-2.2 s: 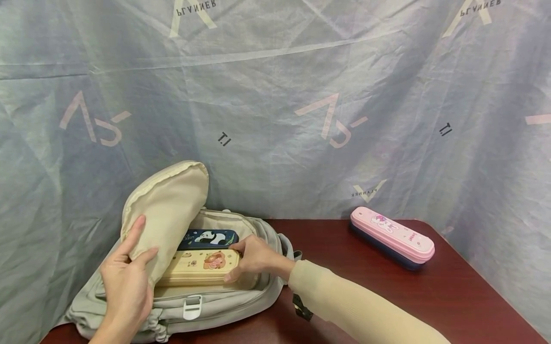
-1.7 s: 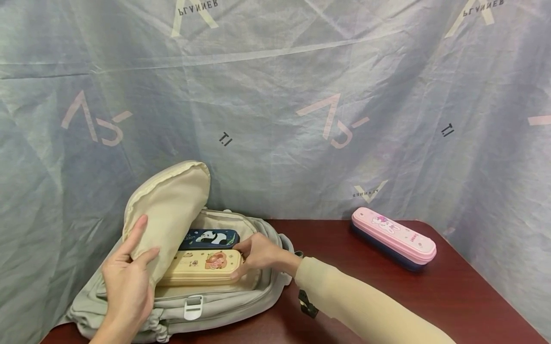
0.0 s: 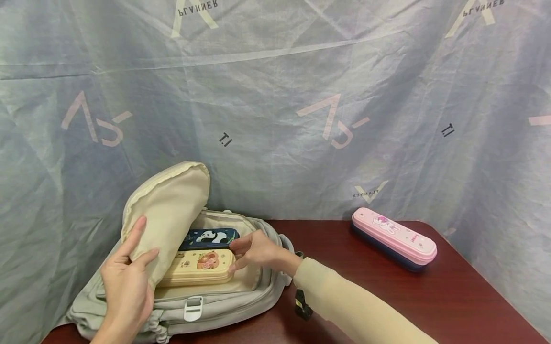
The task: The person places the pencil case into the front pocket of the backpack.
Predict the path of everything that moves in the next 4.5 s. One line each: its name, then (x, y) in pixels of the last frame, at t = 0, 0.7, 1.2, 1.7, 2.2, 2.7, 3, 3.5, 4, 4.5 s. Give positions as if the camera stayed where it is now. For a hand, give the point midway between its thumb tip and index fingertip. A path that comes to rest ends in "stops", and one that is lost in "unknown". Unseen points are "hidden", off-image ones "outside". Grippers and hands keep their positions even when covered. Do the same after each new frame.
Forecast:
right hand: (229, 258) (260, 249) (309, 252) (358, 264) (398, 264) (423, 254) (427, 248) stops

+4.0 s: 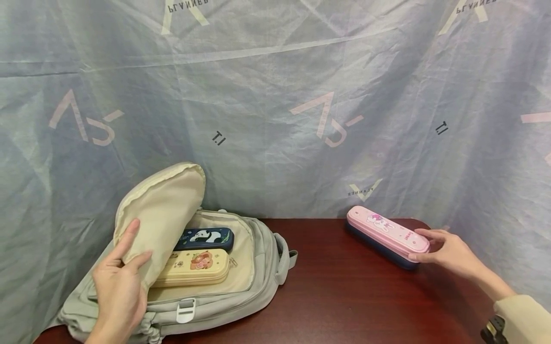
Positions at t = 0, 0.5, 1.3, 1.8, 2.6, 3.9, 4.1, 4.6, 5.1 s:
pink pencil case: (388, 232) (388, 233) (388, 233) (388, 233) (389, 233) (388, 232) (383, 232) (368, 234) (351, 237)
right hand: (415, 244) (417, 244) (420, 245) (420, 242) (418, 242) (417, 239) (413, 238) (399, 237) (383, 239)

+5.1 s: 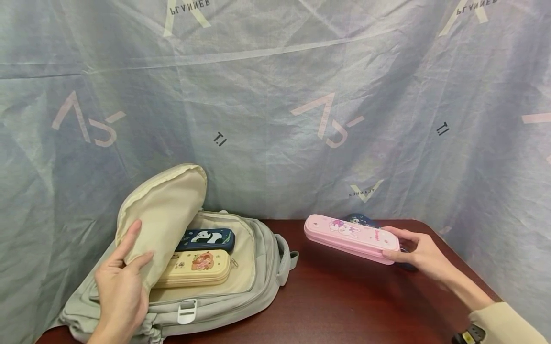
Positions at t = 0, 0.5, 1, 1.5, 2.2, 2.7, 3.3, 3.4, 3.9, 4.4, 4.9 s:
pink pencil case: (352, 238) (334, 240) (317, 239) (298, 236) (272, 233) (252, 231) (236, 228) (232, 228) (221, 229) (214, 231) (211, 231)
right hand: (384, 240) (367, 241) (349, 238) (330, 236) (304, 231) (283, 226) (266, 222) (262, 223) (251, 224) (243, 224) (236, 224)

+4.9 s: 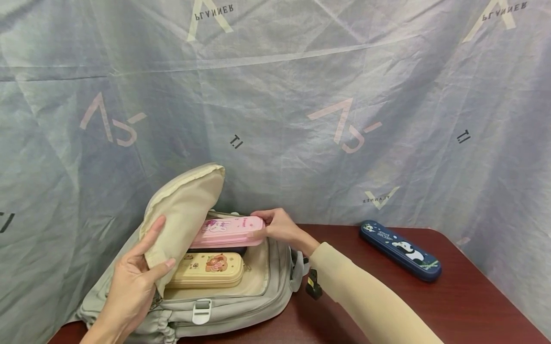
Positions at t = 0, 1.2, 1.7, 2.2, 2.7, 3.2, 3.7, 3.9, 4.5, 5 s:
right hand: (250, 226) (236, 227) (230, 229) (230, 230) (233, 231) (235, 231) (261, 232) (279, 238) (337, 262) (379, 279)

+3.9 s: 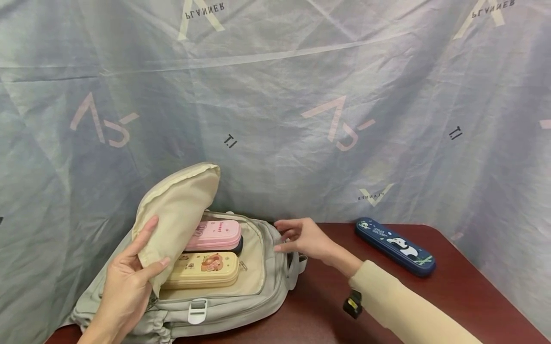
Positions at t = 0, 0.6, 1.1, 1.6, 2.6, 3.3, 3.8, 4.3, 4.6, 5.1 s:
right hand: (275, 237) (332, 259) (374, 276) (400, 283) (426, 275) (420, 258) (418, 257) (418, 257) (418, 259) (417, 262)

